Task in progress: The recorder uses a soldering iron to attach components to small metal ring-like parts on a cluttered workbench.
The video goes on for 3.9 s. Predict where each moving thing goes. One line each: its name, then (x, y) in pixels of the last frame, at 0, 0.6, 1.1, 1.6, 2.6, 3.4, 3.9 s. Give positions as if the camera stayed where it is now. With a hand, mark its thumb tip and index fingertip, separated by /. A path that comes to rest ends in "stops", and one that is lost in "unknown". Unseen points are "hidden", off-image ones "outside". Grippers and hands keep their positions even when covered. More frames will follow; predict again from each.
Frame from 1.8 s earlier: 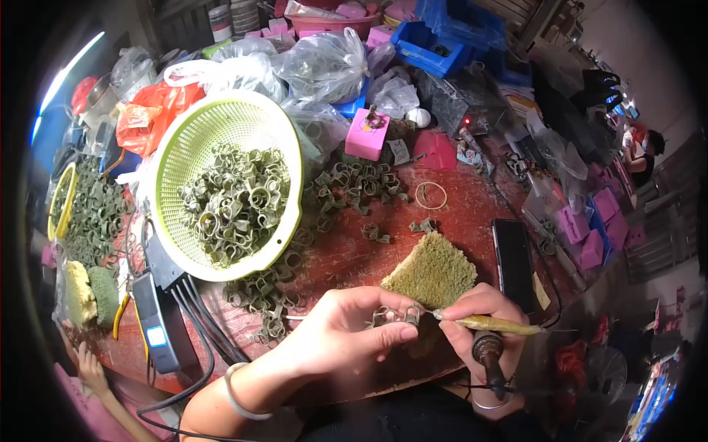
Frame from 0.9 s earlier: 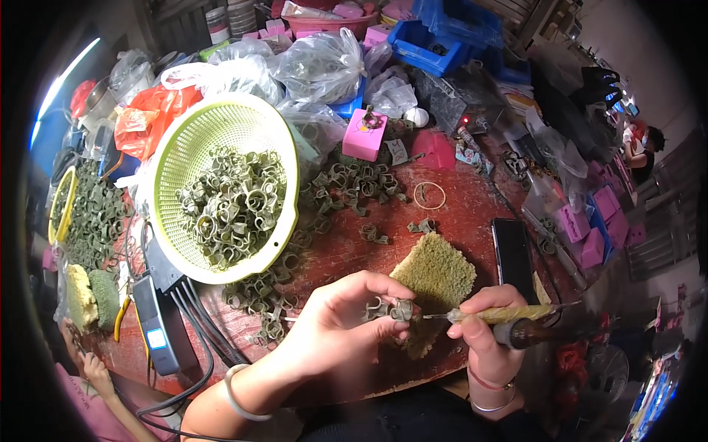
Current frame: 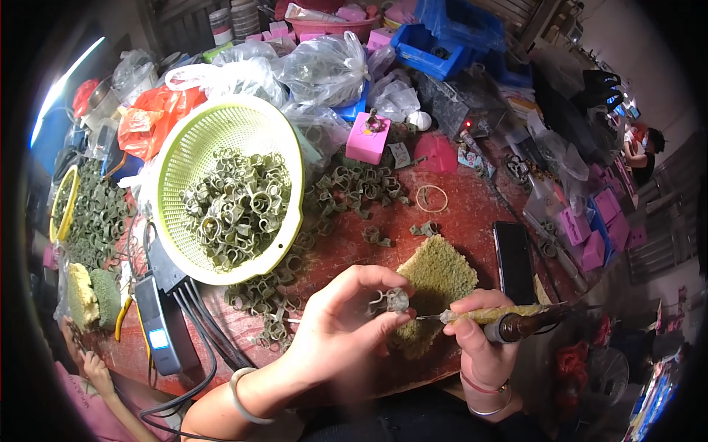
small grey-green ring parts bunch: (391, 301) (391, 314) (384, 309) (377, 300) stops
black soldering iron: (511, 327) (503, 332) (489, 352) (481, 349) (461, 364) (464, 381) (476, 361)
yellow wrapped carving tool: (494, 315) (488, 318) (475, 330) (468, 328) (457, 340) (454, 352) (466, 336)
left hand: (400, 317)/(398, 283) (410, 332)/(408, 299) (407, 327)/(397, 298) (399, 316)/(386, 287) (399, 313)/(390, 288) stops
right hand: (454, 324)/(461, 307) (445, 327)/(462, 307) (436, 336)/(449, 318) (431, 329)/(446, 310) (410, 339)/(429, 319) (409, 354)/(425, 330) (421, 336)/(442, 315)

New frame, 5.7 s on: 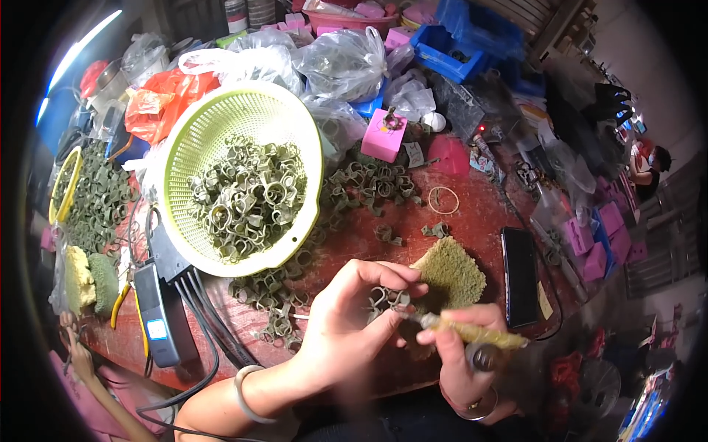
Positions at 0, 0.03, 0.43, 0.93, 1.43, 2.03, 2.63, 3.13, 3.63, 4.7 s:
black soldering iron: (483, 357) (486, 346) (512, 337) (519, 330) (478, 303) (463, 312) stops
yellow wrapped carving tool: (476, 333) (476, 326) (493, 318) (500, 311) (512, 315) (494, 313) stops
left hand: (407, 309)/(401, 286) (408, 311)/(400, 286) (416, 309)/(406, 278) (422, 318)/(415, 283) (411, 313)/(408, 277) (406, 308)/(401, 274) stops
right hand: (437, 335)/(450, 313) (441, 328)/(455, 307) (465, 318)/(472, 304) (473, 309)/(483, 297) (478, 317)/(500, 301) (460, 322)/(476, 301) stops

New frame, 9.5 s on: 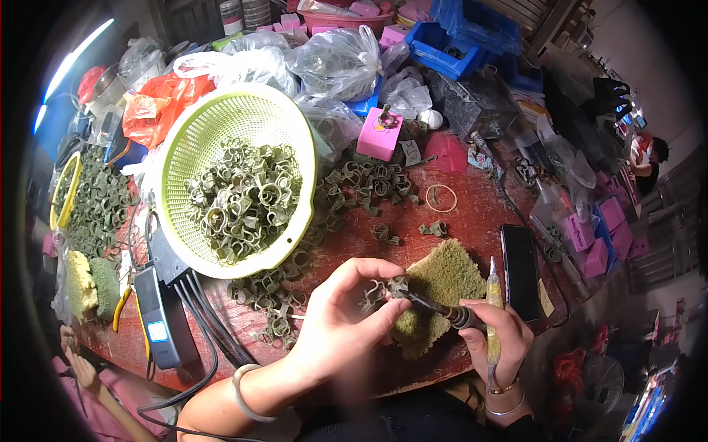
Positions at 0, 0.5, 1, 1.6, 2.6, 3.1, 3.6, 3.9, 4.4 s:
small grey-green ring parts bunch: (391, 290) (392, 289) (390, 287) (387, 285) (395, 306) (414, 322) (400, 299) (395, 295) (393, 293)
black soldering iron: (458, 317) (459, 318) (463, 318) (466, 320) (428, 300) (454, 300) (485, 304) (477, 318) (488, 311)
yellow wrapped carving tool: (493, 315) (494, 316) (496, 315) (497, 317) (470, 299) (484, 299) (518, 315) (509, 317) (518, 314)
left hand: (402, 306)/(396, 272) (403, 306)/(398, 272) (402, 304)/(395, 269) (400, 302)/(391, 266) (409, 312)/(396, 281) (424, 340)/(430, 299) (408, 313)/(411, 280) (410, 311)/(408, 275) (405, 307)/(398, 260)
right hand: (453, 329)/(474, 306) (453, 330)/(475, 306) (455, 328)/(476, 306) (464, 330)/(481, 307) (422, 317)/(446, 284) (442, 312)/(458, 284) (485, 319)/(504, 304) (470, 330)/(490, 307) (480, 322)/(501, 304)

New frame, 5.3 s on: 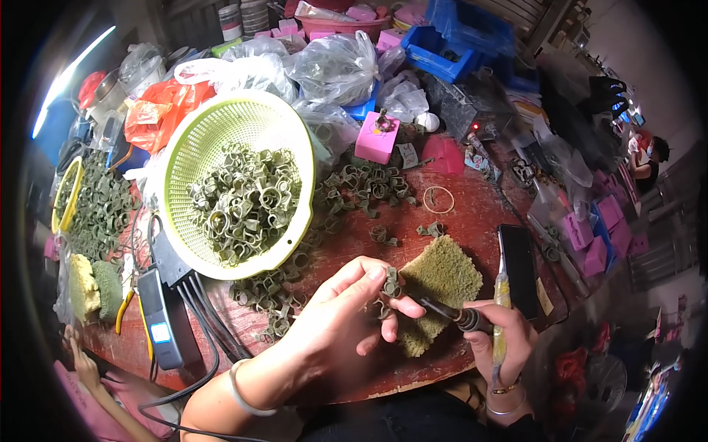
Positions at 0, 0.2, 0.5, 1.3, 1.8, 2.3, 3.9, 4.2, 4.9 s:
black soldering iron: (467, 319) (461, 313) (458, 314) (457, 314) (472, 313) (468, 324) (454, 316) (456, 316) (474, 301)
right hand: (457, 329)/(480, 307) (453, 326)/(474, 302) (453, 326)/(473, 304) (453, 327)/(475, 306) (462, 325)/(481, 304) (458, 334)/(481, 311) (447, 327)/(473, 307) (450, 326)/(472, 308) (474, 317)/(498, 304)

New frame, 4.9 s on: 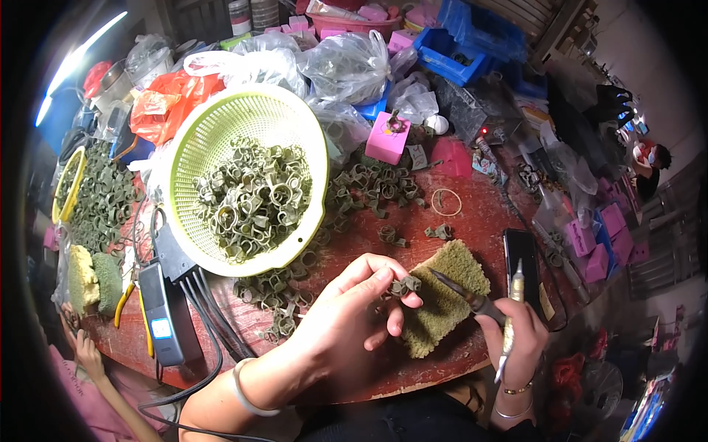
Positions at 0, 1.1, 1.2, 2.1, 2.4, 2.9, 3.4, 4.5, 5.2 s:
small grey-green ring parts bunch: (404, 287) (419, 300) (421, 300) (407, 297) (412, 292) (404, 297) stops
black soldering iron: (480, 304) (456, 297) (459, 297) (495, 303) (496, 307) (471, 313) (471, 312) (492, 311) (465, 315)
yellow wrapped carving tool: (513, 314) (490, 292) (492, 291) (524, 309) (529, 314) (502, 311) (502, 311) (525, 316) (499, 315)
left hand: (385, 270)/(399, 275) (405, 285)/(423, 292) (407, 285)/(425, 289) (398, 288)/(415, 275) (403, 284)/(414, 271) (395, 281)/(413, 278) stops
right hand: (480, 320)/(504, 308) (445, 310)/(455, 282) (447, 307)/(459, 281) (493, 314)/(506, 303) (492, 319)/(513, 308) (464, 323)/(482, 302) (464, 323)/(482, 303) (484, 324)/(506, 309) (459, 327)/(480, 307)

